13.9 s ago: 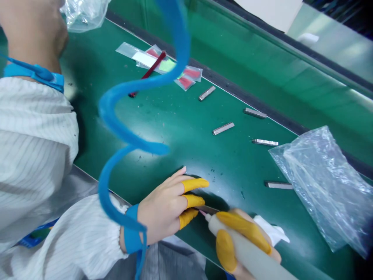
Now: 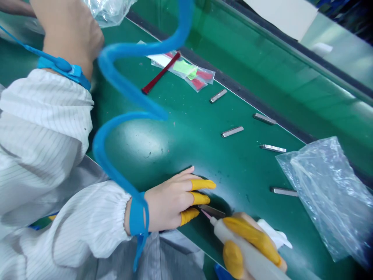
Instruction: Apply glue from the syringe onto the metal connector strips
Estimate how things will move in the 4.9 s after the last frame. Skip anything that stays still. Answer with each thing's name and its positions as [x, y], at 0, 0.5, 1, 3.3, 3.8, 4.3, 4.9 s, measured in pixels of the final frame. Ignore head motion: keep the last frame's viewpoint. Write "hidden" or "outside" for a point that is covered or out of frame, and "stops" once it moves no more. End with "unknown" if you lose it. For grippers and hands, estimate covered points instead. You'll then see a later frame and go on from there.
white glue syringe with pink tip: hidden [247, 253] [246, 252] hidden hidden [250, 256] [270, 267]

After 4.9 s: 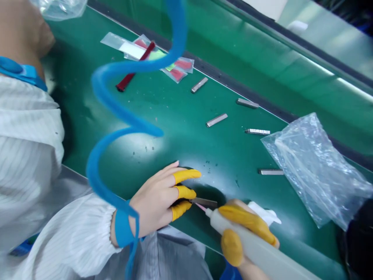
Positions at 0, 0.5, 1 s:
white glue syringe with pink tip: [256, 246] [275, 253] [259, 250]

